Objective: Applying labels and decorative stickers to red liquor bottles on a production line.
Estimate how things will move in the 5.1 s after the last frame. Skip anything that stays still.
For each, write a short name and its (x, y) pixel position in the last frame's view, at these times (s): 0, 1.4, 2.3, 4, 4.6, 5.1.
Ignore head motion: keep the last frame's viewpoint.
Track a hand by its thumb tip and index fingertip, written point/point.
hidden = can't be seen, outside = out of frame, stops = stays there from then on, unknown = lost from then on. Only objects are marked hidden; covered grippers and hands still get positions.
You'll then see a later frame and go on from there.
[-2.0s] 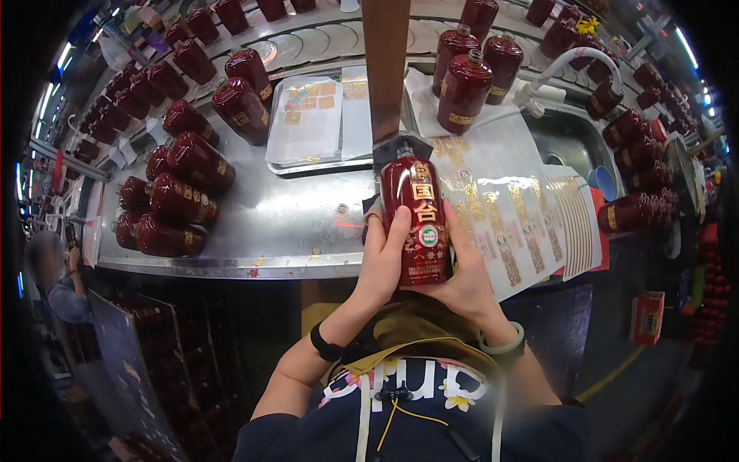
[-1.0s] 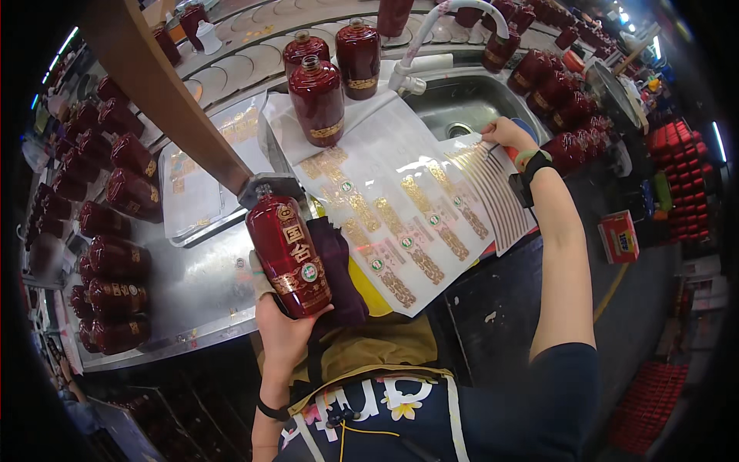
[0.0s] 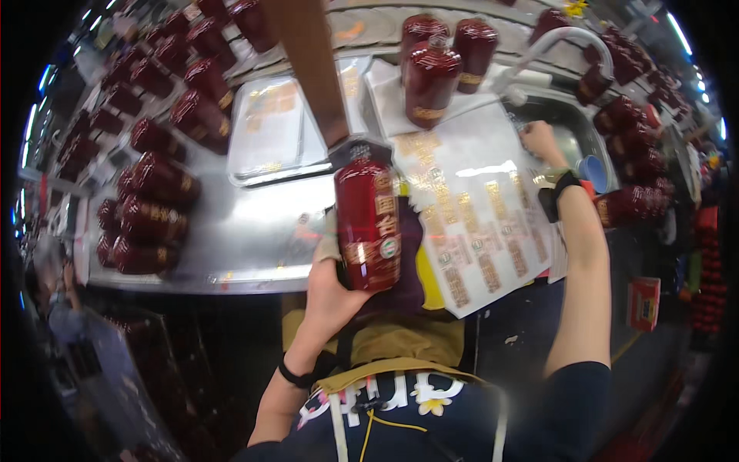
thin gold sticker strip: (543, 173) (433, 250) (378, 282) stops
dark flat scraper: hidden (477, 267) (428, 286) stops
left hand: (386, 280)/(336, 213) (379, 276)/(364, 237) (357, 283)/(342, 237) (363, 277)/(342, 235) (361, 277)/(339, 236) (364, 288)/(358, 281)
right hand: (518, 133)/(523, 136) (449, 259)/(448, 258) (397, 284)/(402, 283) stops

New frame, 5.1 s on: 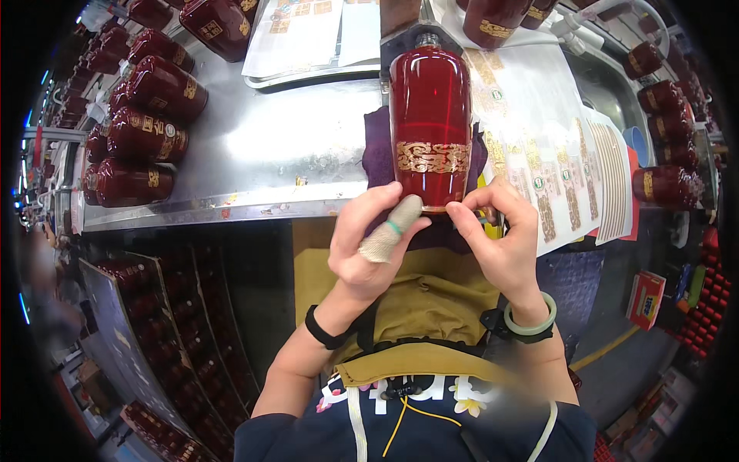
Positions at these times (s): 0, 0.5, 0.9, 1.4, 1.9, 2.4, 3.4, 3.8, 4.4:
thin gold sticker strip: (434, 209) (448, 210) (450, 208) (458, 207) (441, 211) (447, 208) (453, 207) (443, 211) (441, 211)
dark flat scraper: (495, 217) (518, 217) (518, 216) (515, 214) stops
left hand: (412, 217)/(408, 205) (412, 205)/(406, 198) (410, 207)/(415, 192) (426, 211)/(438, 202) (407, 206)/(404, 195) (410, 209)/(422, 196) (422, 210)/(429, 204) (409, 206)/(413, 197) (405, 205)/(404, 208)
right hand: (453, 210)/(466, 212) (478, 212)/(488, 212) (478, 211)/(486, 211) (476, 207)/(482, 207) (471, 213)/(481, 211) (472, 208)/(484, 206) (471, 211)/(482, 209) (470, 210)/(477, 208) (468, 211)/(475, 209)

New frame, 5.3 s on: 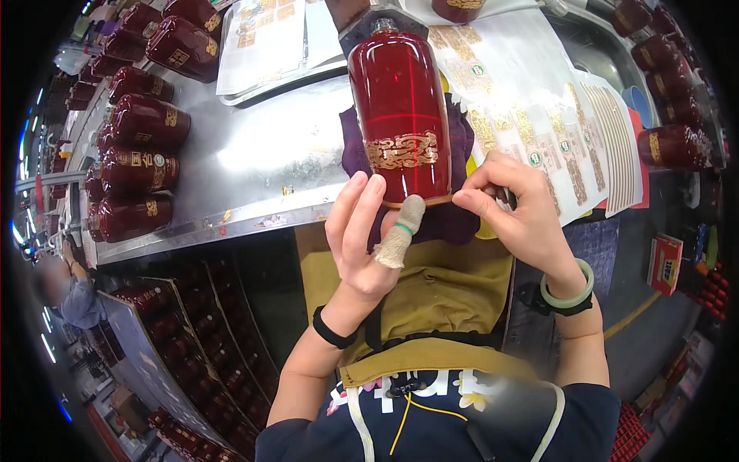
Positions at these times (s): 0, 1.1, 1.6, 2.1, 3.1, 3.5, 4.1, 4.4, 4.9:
thin gold sticker strip: (434, 200) (422, 202) (438, 197) (423, 203) (418, 204) (419, 204) (421, 201) (406, 204) (408, 204)
dark flat scraper: (505, 199) (500, 199) (500, 196) (495, 202) (478, 199) (479, 198) (484, 200) (436, 230) (439, 229)
left hand: (398, 201)/(399, 195) (394, 197)/(384, 194) (419, 202)/(421, 189) (391, 204)/(390, 196) (392, 203)/(388, 186) (392, 206)/(388, 185) (429, 206)/(416, 181) (394, 205)/(393, 169) (403, 199)/(410, 169)
right hand: (458, 199)/(469, 195) (453, 200)/(464, 196) (451, 199)/(465, 195) (444, 200)/(459, 195) (431, 197)/(447, 192) (436, 193)/(447, 193) (499, 177)/(490, 163) (449, 197)/(447, 188) (453, 198)/(454, 193)

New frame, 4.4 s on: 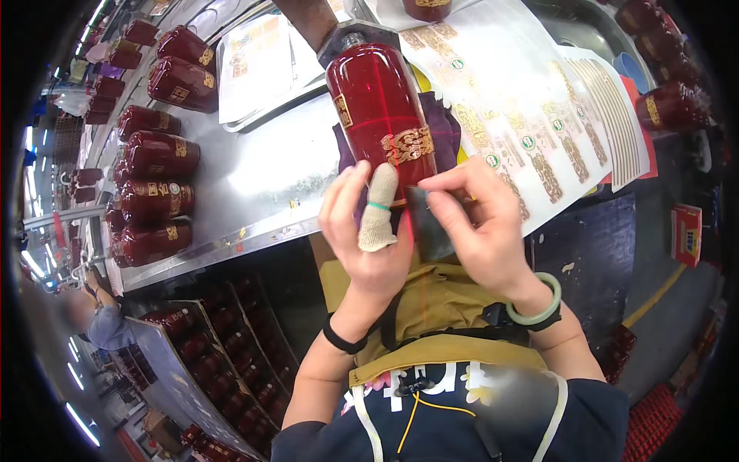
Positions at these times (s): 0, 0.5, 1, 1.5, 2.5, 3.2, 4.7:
red liquor bottle: (381, 120) (380, 119) (381, 117) (377, 121) (381, 122) (537, 272) hidden
dark flat scraper: (430, 224) (434, 223) (440, 219) (446, 216) (458, 202) (598, 211) hidden
left hand: (392, 206)/(381, 172) (400, 199)/(397, 169) (407, 199)/(406, 196) (384, 199)/(378, 188) (396, 208)/(349, 166) (528, 295)/(517, 210) (241, 246)/(228, 231)
right hand: (439, 191)/(436, 183) (444, 191)/(444, 187) (448, 188)/(448, 183) (453, 184)/(452, 177) (464, 171)/(464, 166) (574, 214)/(575, 181) (639, 209)/(643, 202)

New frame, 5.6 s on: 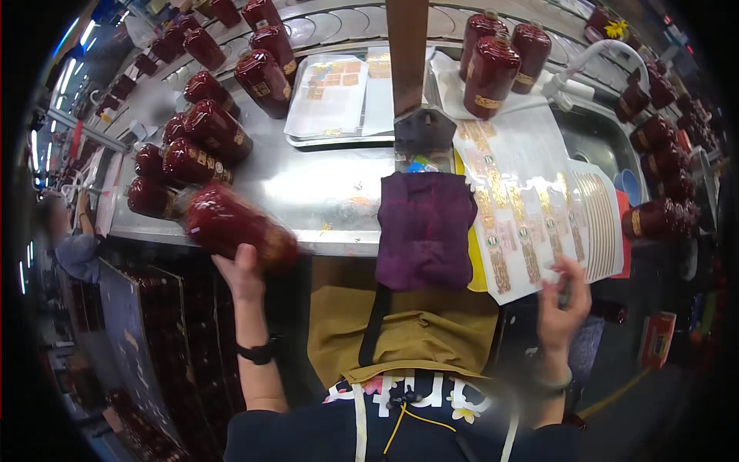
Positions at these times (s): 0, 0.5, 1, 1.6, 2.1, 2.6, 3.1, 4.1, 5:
red liquor bottle: (237, 228) (439, 203) (426, 189) (426, 189) (426, 189) (426, 189) (426, 189) (422, 190) (430, 189)
thin gold sticker strip: hidden hidden hidden hidden hidden hidden hidden (612, 230) (532, 219)
left hand: (245, 246)/(230, 211) (426, 188)/(431, 190) (323, 232)/(333, 208) (313, 287)/(329, 292) (304, 285)/(317, 287) (271, 284)/(269, 276) (417, 272)/(376, 205) (420, 249)/(387, 197) (423, 247)/(403, 198)
right hand: (543, 279)/(560, 259) (430, 271)/(474, 187) (463, 311)/(469, 295) (461, 287)/(464, 290) (479, 280)/(483, 281) (575, 311)/(574, 310) (598, 184)/(606, 184) (604, 189)/(611, 191) (537, 219)/(541, 202)

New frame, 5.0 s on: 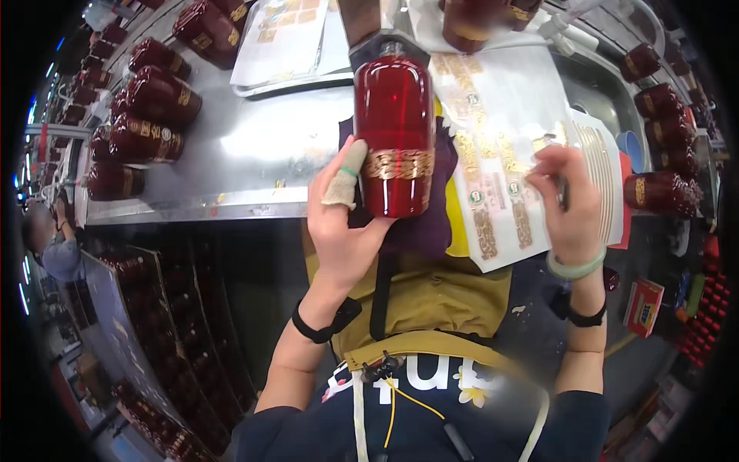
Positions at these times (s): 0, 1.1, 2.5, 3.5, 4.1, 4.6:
thin gold sticker strip: (528, 176) (408, 213) (401, 214) (415, 213) (397, 216) (405, 214)
dark flat scraper: (561, 193) (465, 222) (465, 222) (477, 222) (461, 225) (466, 221)
left hand: (392, 205)/(362, 147) (388, 214)/(364, 173) (381, 217)/(364, 195) (396, 212)/(372, 182) (372, 214)/(354, 167) (381, 208)/(353, 160)
right hand: (533, 176)/(539, 156) (423, 219)/(440, 219) (424, 214)/(435, 214) (433, 220)/(441, 216) (420, 222)/(422, 218) (428, 217)/(433, 216)

